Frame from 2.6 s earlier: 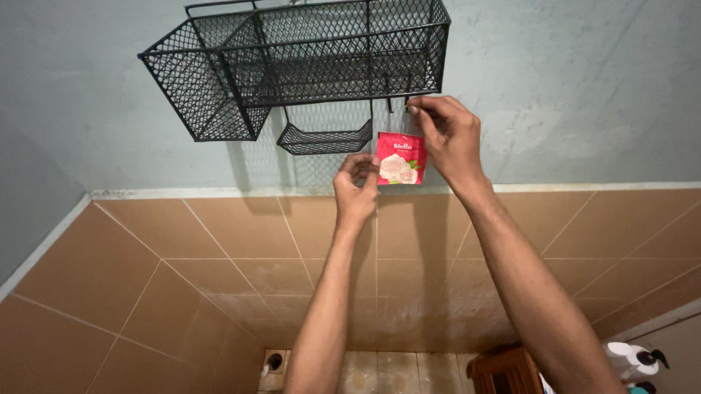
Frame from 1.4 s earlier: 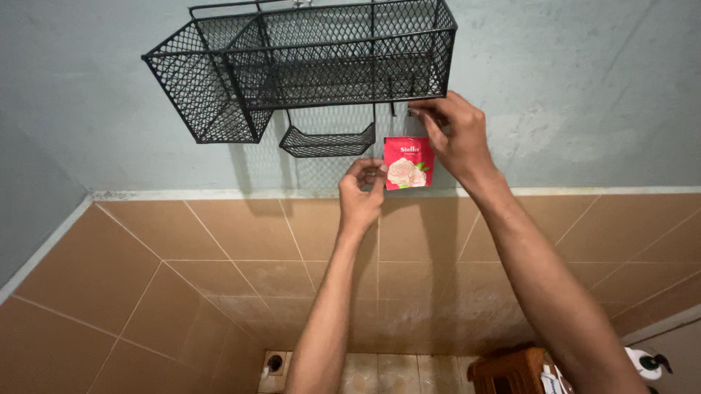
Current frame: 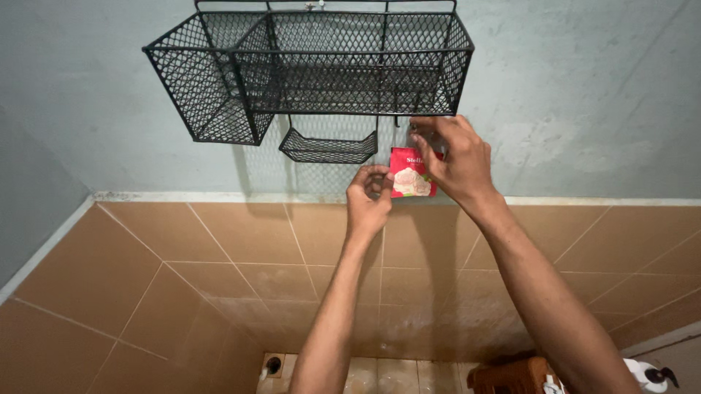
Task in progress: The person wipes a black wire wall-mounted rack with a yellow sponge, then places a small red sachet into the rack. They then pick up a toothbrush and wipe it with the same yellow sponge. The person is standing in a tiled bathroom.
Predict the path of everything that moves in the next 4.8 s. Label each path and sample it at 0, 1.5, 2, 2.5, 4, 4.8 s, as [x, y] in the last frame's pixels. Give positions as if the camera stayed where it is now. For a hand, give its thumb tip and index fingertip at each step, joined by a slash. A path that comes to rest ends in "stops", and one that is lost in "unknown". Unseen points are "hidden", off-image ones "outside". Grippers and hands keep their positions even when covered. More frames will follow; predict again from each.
red air freshener sachet: [413, 173] [411, 171] [412, 171] [408, 166] [396, 155] hidden
left hand: [391, 176]/[388, 172] [390, 176]/[388, 168] [392, 176]/[390, 167] [386, 180]/[383, 168] outside/[522, 392] outside
right hand: [418, 137]/[417, 122] [425, 132]/[426, 126] [421, 130]/[427, 125] [431, 140]/[443, 143] outside outside

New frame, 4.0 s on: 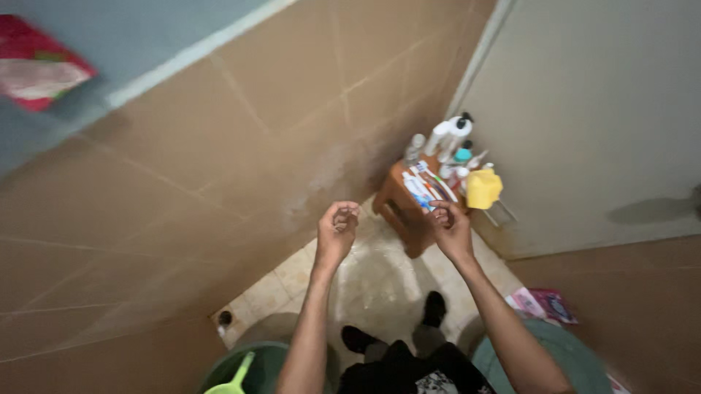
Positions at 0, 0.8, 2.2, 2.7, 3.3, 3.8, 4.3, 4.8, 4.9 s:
green and white toothbrush: [438, 182] [438, 182] [438, 182] [438, 182] [426, 180] [422, 202] [435, 195] [439, 191] [440, 190]
yellow sponge cloth: [483, 188] [483, 188] [483, 188] [483, 188] [483, 188] [483, 188] [483, 188] [467, 192] [465, 195]
left hand: [354, 214]/[355, 208] [424, 213]/[425, 207] [387, 218]/[388, 213] [387, 219]/[389, 215] [390, 226]/[391, 222] [424, 223]/[422, 219] [434, 213]/[434, 210] [433, 210]/[436, 205] [433, 209]/[435, 204]
right hand: [426, 213]/[430, 206] [495, 210]/[500, 204] [438, 210]/[439, 211] [442, 211]/[444, 209] [438, 208]/[440, 211] [429, 239]/[431, 239] [461, 216]/[469, 209] [465, 194]/[494, 180] [464, 196]/[491, 182]

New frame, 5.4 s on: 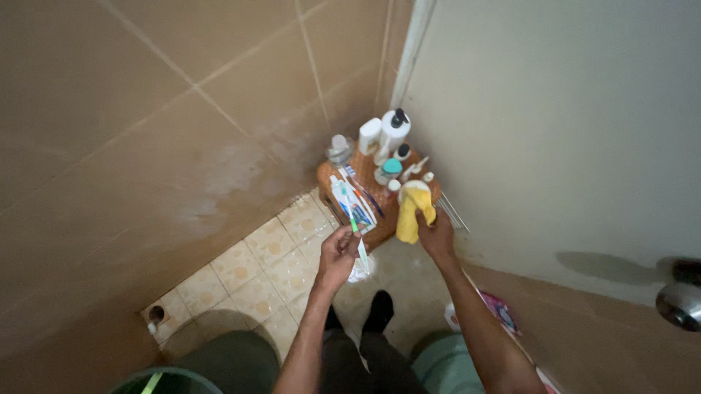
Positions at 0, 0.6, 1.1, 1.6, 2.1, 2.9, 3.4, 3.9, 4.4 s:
green and white toothbrush: [355, 224] [281, 236] [187, 287] [122, 273] [122, 279] [141, 280] [154, 281] [179, 264] [186, 258]
yellow sponge cloth: [414, 211] [339, 237] [134, 333] [88, 353] [94, 370] [113, 354] [128, 371] [152, 363] [172, 347]
left hand: [359, 235]/[364, 228] [283, 261]/[280, 241] [184, 325]/[172, 294] [131, 344]/[121, 310] [104, 338]/[109, 297] [127, 344]/[131, 297] [141, 340]/[143, 298] [186, 330]/[161, 286] [198, 322]/[175, 285]
right hand: [417, 209]/[422, 212] [336, 241]/[336, 218] [182, 339]/[114, 335] [157, 350]/[66, 362] [153, 364]/[74, 371] [163, 358]/[93, 356] [180, 368]/[111, 370] [197, 359]/[138, 362] [222, 350]/[158, 355]

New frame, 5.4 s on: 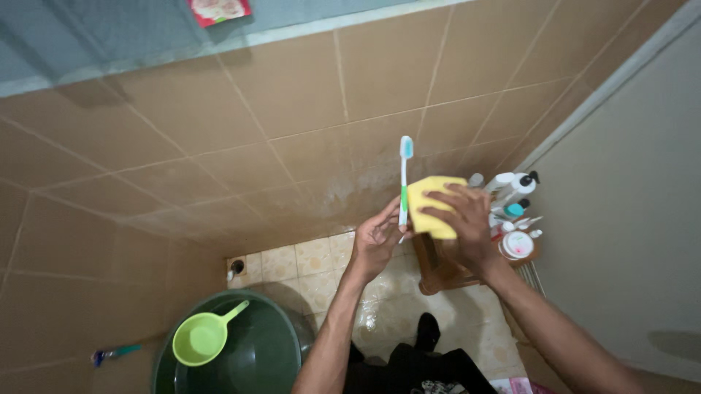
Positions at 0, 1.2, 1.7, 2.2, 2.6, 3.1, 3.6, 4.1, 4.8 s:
green and white toothbrush: [404, 192] [503, 202] [487, 198] [460, 197] [444, 198] [421, 200] [402, 192] [383, 205] [383, 208]
yellow sponge cloth: [436, 207] [515, 237] [516, 228] [471, 233] [456, 235] [439, 231] [418, 219] [407, 207] [398, 235]
left hand: [405, 229]/[403, 196] [482, 240]/[496, 207] [474, 234]/[485, 206] [447, 236]/[454, 206] [433, 238]/[438, 207] [415, 239]/[416, 209] [392, 236]/[395, 209] [376, 239]/[377, 214] [376, 248]/[375, 223]
right hand: [428, 231]/[420, 212] [496, 265]/[505, 238] [492, 258]/[502, 229] [463, 262]/[465, 236] [451, 263]/[451, 238] [430, 263]/[428, 236] [416, 247]/[408, 225] [402, 242]/[396, 213] [404, 257]/[388, 237]

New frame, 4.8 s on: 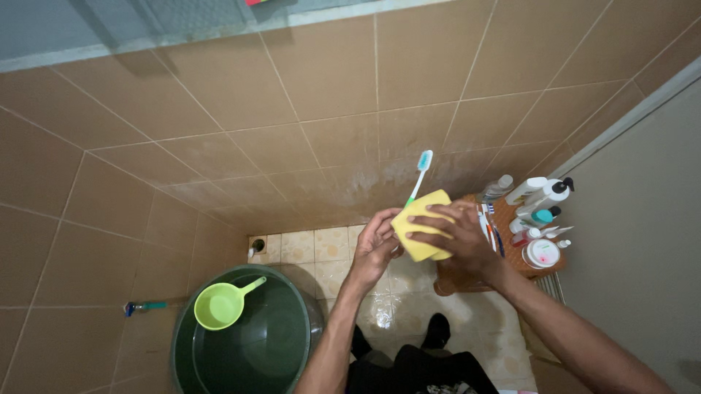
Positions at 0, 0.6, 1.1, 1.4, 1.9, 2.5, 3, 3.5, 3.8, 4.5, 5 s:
green and white toothbrush: [412, 197] [413, 197] [408, 194] [411, 191] [405, 187] [408, 183] [410, 184] [413, 186] stops
yellow sponge cloth: [424, 225] [432, 218] [435, 209] [420, 222] [429, 207] [426, 216] [427, 218] [441, 206] [431, 208] [424, 215] [422, 219]
left hand: [401, 236]/[402, 212] [397, 225]/[405, 211] [401, 224]/[406, 206] [405, 228]/[407, 206] [402, 217]/[403, 198] [405, 214]/[407, 193] [404, 214]/[408, 194] [407, 214]/[411, 196] [406, 218]/[410, 198] [403, 221]/[408, 205] [403, 224]/[408, 208]
right hand: [427, 249]/[415, 226] [431, 248]/[418, 223] [432, 237]/[419, 217] [426, 247]/[412, 232] [424, 233]/[416, 217] [431, 233]/[420, 221] [429, 241]/[419, 224] [433, 230]/[427, 211] [429, 235]/[419, 214] [422, 233]/[415, 210] [422, 238]/[412, 217]

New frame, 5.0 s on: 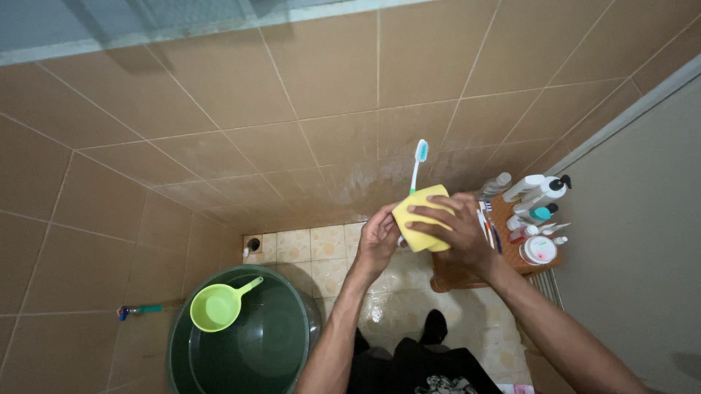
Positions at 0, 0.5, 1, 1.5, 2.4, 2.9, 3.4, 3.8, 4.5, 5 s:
green and white toothbrush: [413, 187] [425, 181] [429, 198] [442, 199] [534, 209] [530, 220] [521, 206] [529, 209] [514, 207] [501, 201]
yellow sponge cloth: [423, 218] [436, 208] [454, 202] [465, 210] [529, 242] [527, 251] [523, 238] [528, 240] [546, 224] [508, 229]
left hand: [402, 223]/[408, 206] [408, 225]/[415, 210] [415, 221]/[425, 206] [431, 223]/[440, 206] [497, 237]/[508, 221] [494, 243]/[512, 223] [488, 230]/[503, 212] [495, 230]/[511, 213] [491, 226]/[505, 211] [476, 222]/[487, 206]
right hand: [422, 236]/[413, 215] [434, 232]/[425, 213] [445, 225]/[440, 204] [451, 236]/[456, 208] [509, 265]/[522, 236] [511, 270]/[523, 244] [501, 261]/[514, 233] [504, 261]/[517, 234] [511, 250]/[535, 219] [490, 254]/[500, 224]

